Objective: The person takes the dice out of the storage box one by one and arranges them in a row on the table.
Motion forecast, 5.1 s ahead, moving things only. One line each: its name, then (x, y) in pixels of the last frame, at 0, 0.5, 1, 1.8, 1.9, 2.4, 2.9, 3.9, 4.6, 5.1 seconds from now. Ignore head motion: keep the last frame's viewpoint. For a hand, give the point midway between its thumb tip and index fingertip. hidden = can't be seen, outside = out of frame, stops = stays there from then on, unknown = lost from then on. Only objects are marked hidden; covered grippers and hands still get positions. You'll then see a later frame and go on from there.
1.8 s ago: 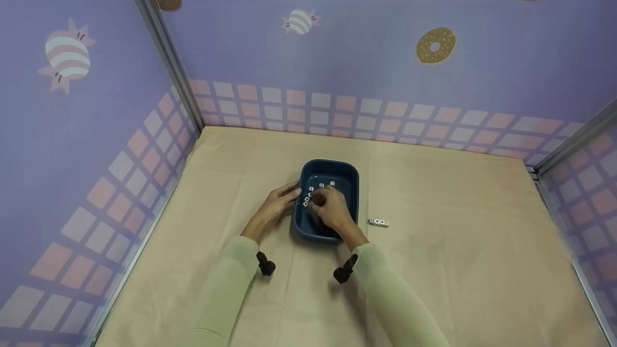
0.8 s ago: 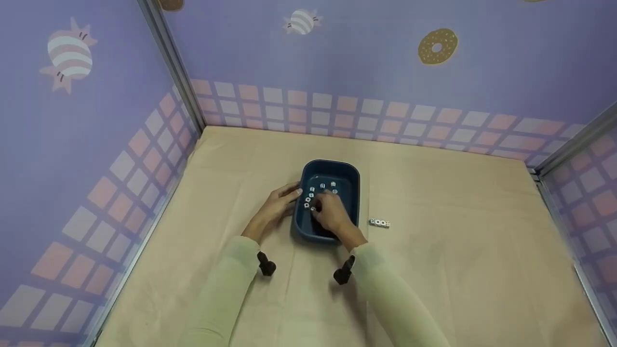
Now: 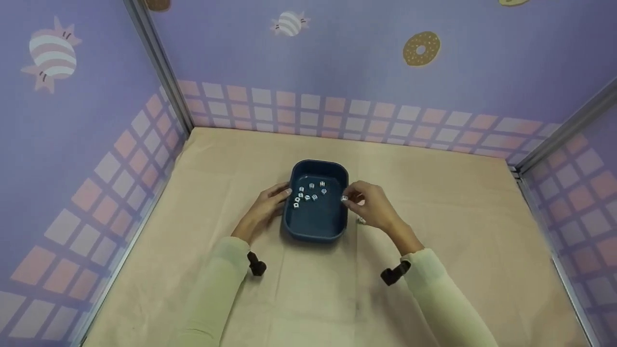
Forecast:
small white die: (344, 199) (383, 219) stops
small white die: (296, 205) (296, 205) (296, 205) (296, 205) (296, 205) (296, 205) (297, 205) (297, 211) (316, 199) (375, 204)
right hand: (341, 196) (379, 215) (377, 221) (373, 217) (372, 211) (328, 184) (294, 195) (296, 206) (313, 197) (370, 202)

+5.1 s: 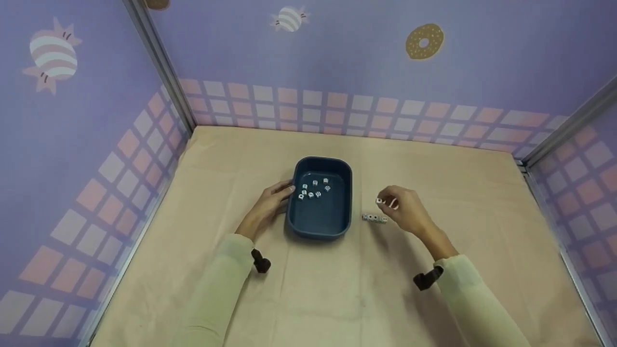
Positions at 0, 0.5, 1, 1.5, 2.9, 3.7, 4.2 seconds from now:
small white die: (379, 200) (391, 220) stops
right hand: (374, 198) (388, 217) (385, 218) (382, 218) (299, 184) (295, 193) (297, 195)

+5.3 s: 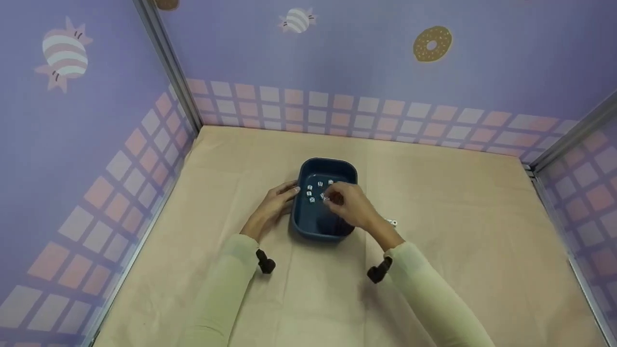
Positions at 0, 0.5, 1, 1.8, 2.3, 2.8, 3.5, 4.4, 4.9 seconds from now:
small white die: (326, 200) (388, 207) (400, 223) stops
right hand: (321, 197) (383, 204) (399, 220) (393, 221) (392, 219) (350, 191) (308, 186) (307, 199) (307, 198)

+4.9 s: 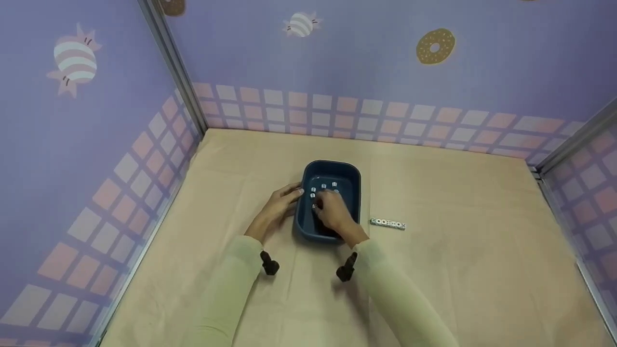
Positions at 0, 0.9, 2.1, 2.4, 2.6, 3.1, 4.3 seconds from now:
small white die: (314, 206) (405, 210) (408, 226) stops
right hand: (311, 201) (400, 207) (401, 224) (401, 224) (401, 221) (352, 190) (320, 194)

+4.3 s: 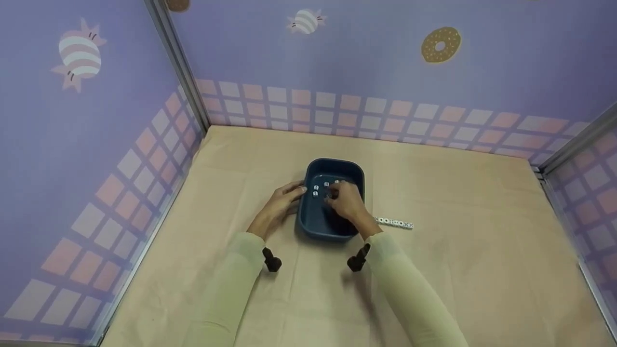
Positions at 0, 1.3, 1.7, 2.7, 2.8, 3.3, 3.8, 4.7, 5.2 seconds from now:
small white die: (329, 197) (334, 205) (390, 203) (416, 227) stops
right hand: (323, 192) (331, 202) (384, 200) (411, 224) (410, 224) (410, 220) (378, 190) (326, 179) (330, 182)

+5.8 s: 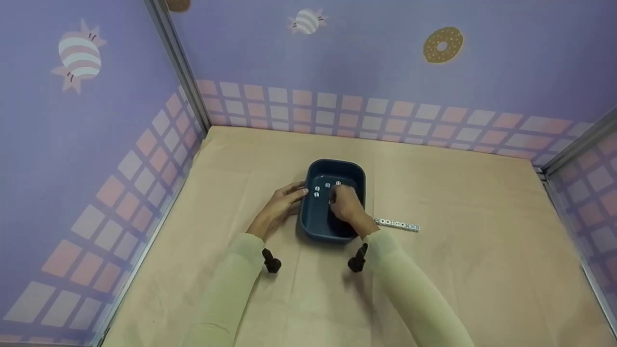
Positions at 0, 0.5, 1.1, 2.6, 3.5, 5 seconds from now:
small white die: (331, 201) (333, 201) (412, 209) (423, 229) stops
right hand: (328, 197) (330, 197) (407, 206) (416, 225) (342, 180) (331, 186)

